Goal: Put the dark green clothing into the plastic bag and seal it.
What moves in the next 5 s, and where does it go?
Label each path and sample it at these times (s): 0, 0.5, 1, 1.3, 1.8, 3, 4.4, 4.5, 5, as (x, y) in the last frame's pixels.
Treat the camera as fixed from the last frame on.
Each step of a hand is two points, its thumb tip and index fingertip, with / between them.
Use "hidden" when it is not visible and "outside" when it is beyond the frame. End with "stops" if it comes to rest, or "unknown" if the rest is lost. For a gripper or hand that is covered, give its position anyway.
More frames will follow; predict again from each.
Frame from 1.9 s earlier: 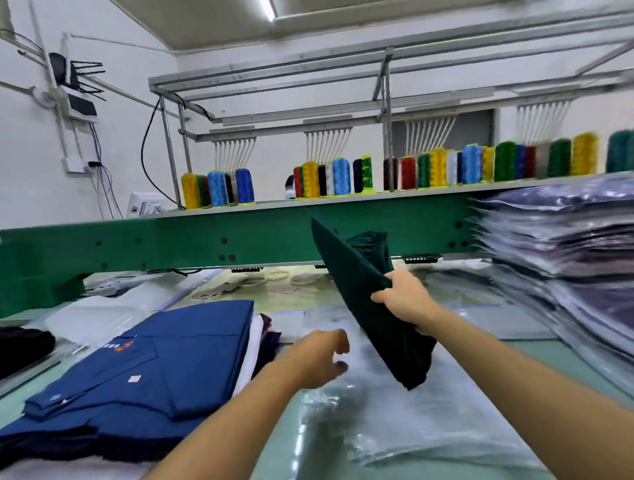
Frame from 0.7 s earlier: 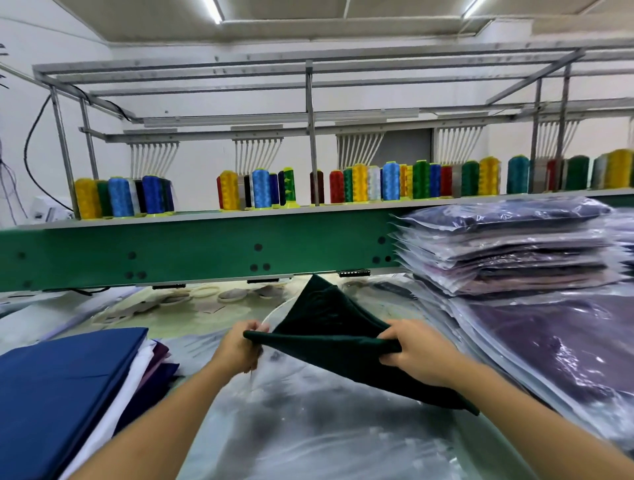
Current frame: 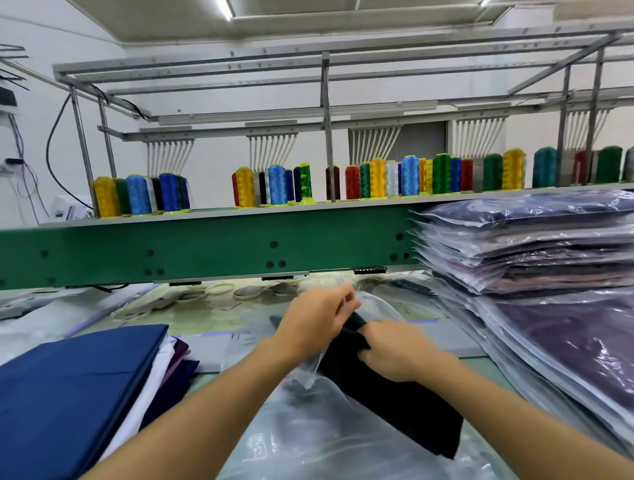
dark green folded garment: (381, 391) (348, 378) (344, 375) (325, 346) (326, 370) (312, 385) (328, 390) (329, 390) (325, 383)
clear plastic zip bag: (307, 361) (331, 335) (327, 355) (329, 349) (324, 367) (308, 392) (327, 385) (327, 385) (322, 383)
left hand: (358, 300)/(350, 306) (351, 314)/(368, 303) (336, 330)/(339, 321) (341, 388)/(342, 371) (313, 431)/(305, 409) (237, 444)/(249, 442) (316, 332)/(296, 324) (312, 332)/(289, 325) (305, 351)/(289, 327)
right hand: (363, 347)/(365, 343) (336, 325)/(340, 314) (334, 337)/(347, 334) (340, 392)/(342, 361) (402, 391)/(394, 372) (405, 438)/(391, 434) (326, 331)/(342, 323) (331, 329)/(347, 325) (341, 348)/(338, 323)

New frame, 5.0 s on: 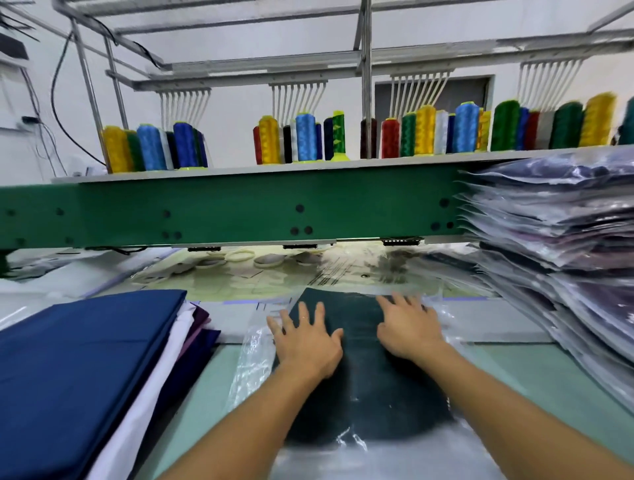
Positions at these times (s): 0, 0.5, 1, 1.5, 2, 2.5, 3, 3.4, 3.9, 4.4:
dark green folded garment: (362, 364) (357, 362) (354, 367) (376, 365) (381, 378) (380, 378) (350, 361) (343, 359) (340, 357) (338, 355)
clear plastic zip bag: (362, 366) (357, 367) (355, 372) (376, 369) (381, 381) (380, 382) (350, 365) (343, 363) (340, 360) (338, 357)
left hand: (340, 327)/(320, 300) (339, 382)/(306, 349) (302, 379)/(262, 401) (313, 372)/(294, 392) (308, 389)/(294, 402) (313, 388)/(298, 401) (271, 355)/(260, 372) (250, 356)/(233, 373) (232, 354)/(222, 373) (257, 327)/(295, 335)
right hand: (381, 326)/(376, 297) (364, 391)/(370, 350) (409, 370)/(422, 342) (353, 408)/(335, 381) (297, 416)/(309, 417) (305, 418)/(321, 436) (382, 396)/(404, 400) (419, 387)/(438, 390) (439, 379)/(454, 382) (421, 379)/(441, 387)

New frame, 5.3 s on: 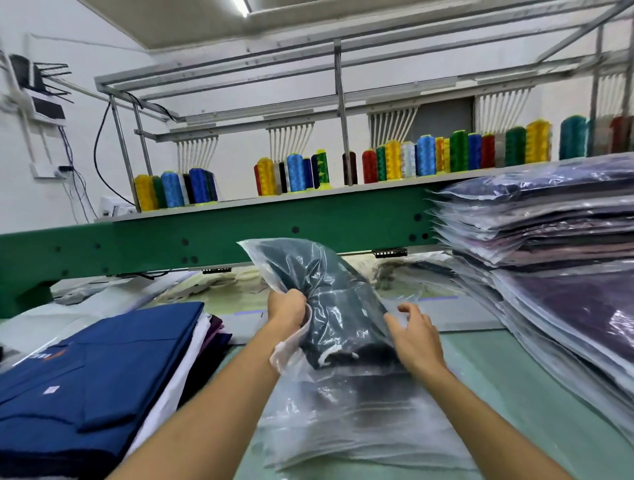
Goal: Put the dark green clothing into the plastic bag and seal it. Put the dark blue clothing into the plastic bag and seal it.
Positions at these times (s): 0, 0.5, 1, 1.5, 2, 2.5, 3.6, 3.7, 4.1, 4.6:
dark green folded garment: (335, 307) (367, 289) (556, 272) outside outside outside (539, 298) stops
clear plastic zip bag: (329, 309) (364, 289) (537, 278) outside outside outside (540, 302) stops
clear plastic zip bag: (357, 401) (357, 401) (357, 401) (357, 401) (357, 401) (357, 401) (357, 401) (357, 401) (349, 365) (344, 368)
right hand: (388, 317)/(396, 310) (425, 292)/(424, 278) (605, 254)/(592, 238) outside outside outside (421, 279)/(427, 275) (378, 299)/(381, 295) (337, 368)/(339, 366) (367, 357)/(366, 351)

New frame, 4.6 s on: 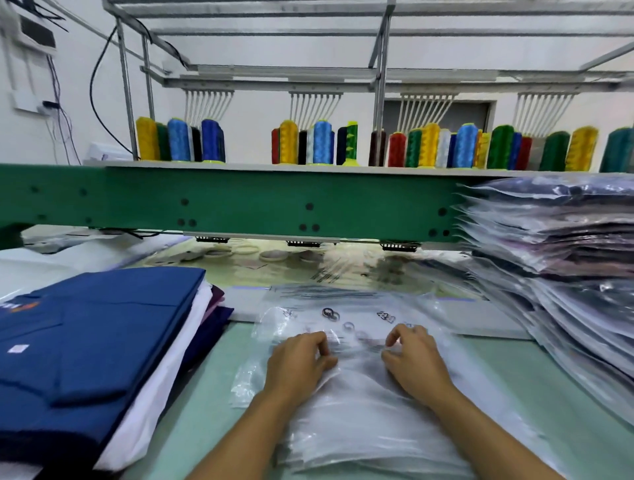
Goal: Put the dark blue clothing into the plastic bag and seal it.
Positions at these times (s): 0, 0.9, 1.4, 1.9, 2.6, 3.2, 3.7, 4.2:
clear plastic zip bag: (357, 361) (333, 346) (340, 347) (357, 353) (358, 356) (346, 353) stops
left hand: (336, 355)/(323, 354) (405, 375)/(400, 356) (361, 347)/(357, 352) (260, 344)/(275, 339) (307, 345)/(301, 349) (313, 337)/(303, 336) (273, 345)/(305, 299) (278, 342)/(293, 316)
right hand: (388, 353)/(389, 347) (395, 346)/(397, 329) (395, 334)/(399, 330) (427, 329)/(439, 332) (438, 330)/(446, 334) (380, 343)/(385, 337) (422, 357)/(390, 306) (417, 344)/(410, 332)

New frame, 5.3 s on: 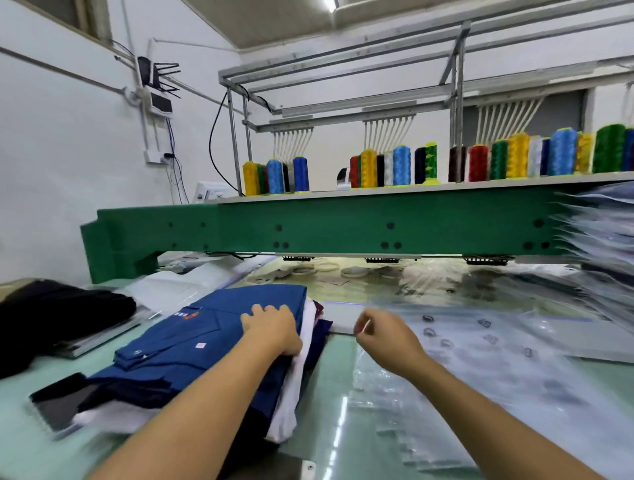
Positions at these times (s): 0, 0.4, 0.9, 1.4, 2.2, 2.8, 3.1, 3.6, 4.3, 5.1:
clear plastic zip bag: (485, 376) (485, 376) (485, 376) (485, 376) (485, 376) (485, 376) (485, 376) (465, 378) (438, 337) (434, 316)
dark blue folded garment: (213, 341) (216, 342) (222, 336) (262, 355) (335, 347) (504, 342) (532, 344) (498, 333) (518, 374) (512, 384)
left hand: (292, 342)/(279, 319) (264, 334)/(245, 333) (272, 292)/(261, 296) (214, 323)/(184, 329) (344, 296)/(336, 305) (432, 395)/(423, 366) (419, 372)/(414, 372) (434, 364)/(421, 361) (422, 290)/(429, 308) (455, 304)/(446, 315)
right hand: (360, 336)/(353, 336) (288, 335)/(277, 331) (269, 277)/(247, 297) (297, 326)/(296, 314) (338, 300)/(326, 300) (489, 300)/(496, 299) (523, 303)/(534, 298) (524, 317)/(514, 314) (534, 342)/(529, 340) (508, 355)/(510, 348)

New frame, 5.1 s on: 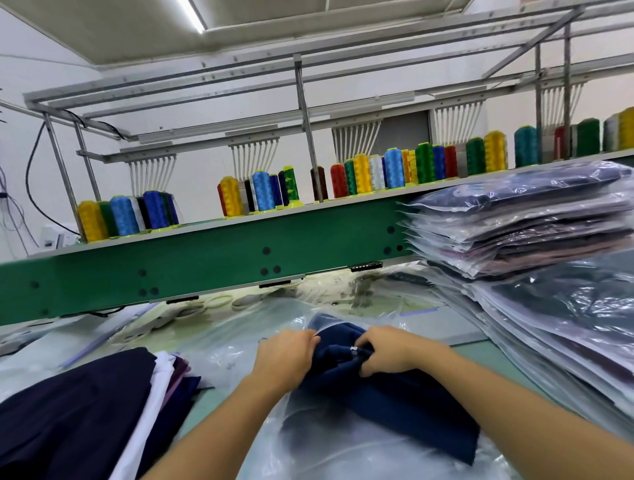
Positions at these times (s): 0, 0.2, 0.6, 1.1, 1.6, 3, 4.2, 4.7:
clear plastic zip bag: (292, 351) (294, 355) (294, 361) (288, 357) (286, 364) (285, 394) (299, 410) (309, 399)
dark blue folded garment: (386, 388) (384, 389) (370, 385) (317, 375) (314, 381) (291, 382) (306, 394) (316, 402)
left hand: (314, 332)/(310, 344) (310, 338)/(304, 351) (332, 316)/(327, 332) (336, 309)/(342, 311) (328, 338)/(335, 338) (216, 453)/(236, 430) (226, 436)/(228, 432) (277, 347)/(273, 328)
right hand: (361, 374)/(362, 365) (400, 404)/(399, 385) (357, 350)/(361, 353) (315, 324)/(318, 313) (336, 346)/(327, 338) (395, 390)/(386, 395) (363, 424)/(382, 430) (314, 333)/(315, 320)

